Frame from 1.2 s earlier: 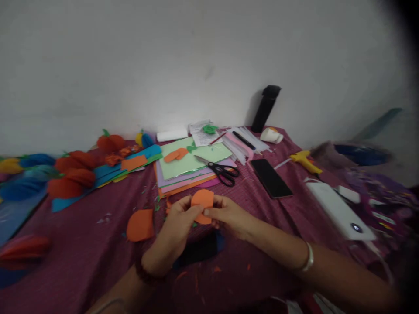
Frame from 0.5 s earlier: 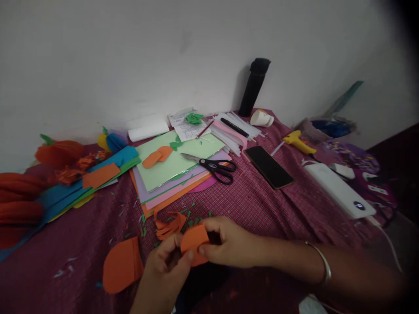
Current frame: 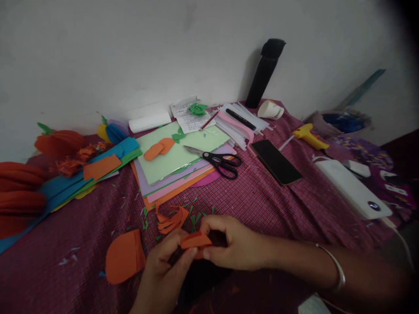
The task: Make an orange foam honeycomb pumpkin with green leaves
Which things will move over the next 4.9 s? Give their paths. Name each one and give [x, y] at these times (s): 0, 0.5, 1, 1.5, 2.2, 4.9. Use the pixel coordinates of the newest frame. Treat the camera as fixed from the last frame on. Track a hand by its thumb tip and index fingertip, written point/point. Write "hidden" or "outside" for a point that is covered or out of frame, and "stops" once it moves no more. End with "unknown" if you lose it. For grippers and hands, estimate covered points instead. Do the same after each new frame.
folded orange foam pumpkin cutouts: [196, 243] [198, 267] [208, 281] [197, 249] [199, 263] [181, 230]
left hand: [195, 247]/[197, 256] [190, 263]/[203, 264] [199, 280]/[205, 293] [197, 256]/[198, 248] [198, 261]/[202, 264] [178, 243]/[178, 252]
right hand: [202, 257]/[209, 247] [211, 258]/[207, 246] [211, 265]/[211, 255] [204, 262]/[214, 254] [222, 265]/[209, 256] [234, 230]/[223, 224]

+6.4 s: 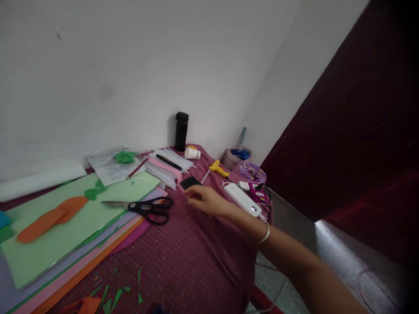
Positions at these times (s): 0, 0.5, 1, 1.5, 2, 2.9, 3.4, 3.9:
yellow hot glue gun: [217, 167] [221, 157] [226, 145] [136, 275] [135, 290] stops

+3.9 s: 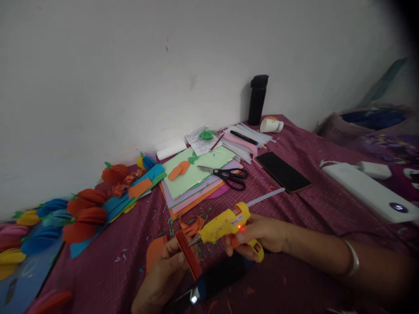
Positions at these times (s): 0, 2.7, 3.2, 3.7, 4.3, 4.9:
folded orange foam pumpkin cutouts: [189, 255] hidden hidden [187, 261] [192, 265] [195, 267]
yellow hot glue gun: [226, 224] [238, 247] [240, 246] [241, 240] [237, 243] [237, 242]
right hand: [238, 242]/[228, 248] [234, 287]/[247, 258] [234, 283]/[247, 256] [237, 276]/[249, 254] [236, 275]/[247, 254] [237, 273]/[245, 255]

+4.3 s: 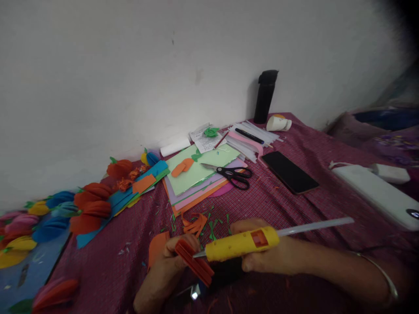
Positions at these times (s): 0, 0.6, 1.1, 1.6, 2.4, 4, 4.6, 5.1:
folded orange foam pumpkin cutouts: [194, 263] [196, 265] [197, 265] [190, 256] [182, 250] [190, 263] [188, 248] [191, 253]
yellow hot glue gun: [241, 244] [241, 244] [240, 240] [246, 254] [245, 253] [245, 259] [249, 237] [235, 241]
left hand: [195, 252]/[193, 258] [194, 258]/[194, 262] [195, 257]/[198, 252] [188, 256]/[193, 256] [184, 245]/[189, 249] [190, 266]/[190, 264] [186, 248]/[189, 243] [192, 257]/[193, 254]
right hand: [239, 276]/[250, 254] [239, 273]/[247, 256] [239, 269]/[246, 254] [241, 287]/[252, 256] [240, 284]/[250, 256] [235, 283]/[249, 256] [240, 268]/[252, 250] [244, 262]/[248, 270]

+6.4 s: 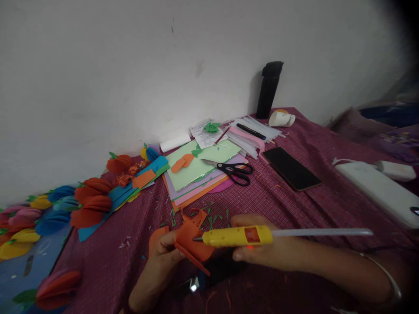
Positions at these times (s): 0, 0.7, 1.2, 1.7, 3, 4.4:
folded orange foam pumpkin cutouts: [192, 244] [194, 254] [188, 258] hidden [189, 236] [193, 241]
yellow hot glue gun: [238, 236] [242, 255] [243, 256] [246, 248] [245, 236] [242, 232]
left hand: [190, 250]/[194, 239] [197, 259]/[199, 251] [188, 259]/[191, 255] unknown
right hand: [231, 260]/[240, 244] [234, 283]/[249, 256] [234, 284]/[247, 255] [235, 270]/[249, 249] [239, 267]/[244, 247] [235, 260]/[241, 245]

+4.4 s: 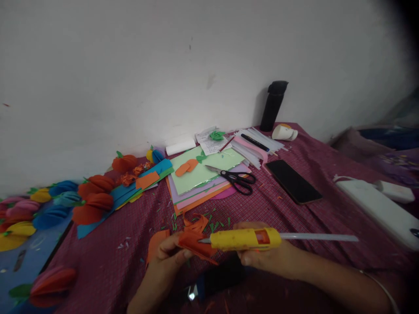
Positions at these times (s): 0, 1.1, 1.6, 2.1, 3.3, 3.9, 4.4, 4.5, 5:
folded orange foam pumpkin cutouts: [195, 245] [194, 261] [192, 263] [190, 265] [189, 238] [191, 239] [190, 239] [192, 242] [200, 252]
yellow hot glue gun: [245, 239] [250, 263] [248, 255] [245, 263] [252, 247] [250, 249] [250, 247] [249, 245] [250, 255]
left hand: [192, 251]/[193, 243] [194, 265]/[199, 255] unknown
right hand: [238, 267]/[243, 253] [243, 295]/[253, 264] [239, 278]/[252, 257] [241, 296]/[249, 262] [240, 266]/[254, 254] [238, 271]/[251, 256] [238, 273]/[253, 254] [238, 270]/[252, 255] [240, 279]/[250, 260]

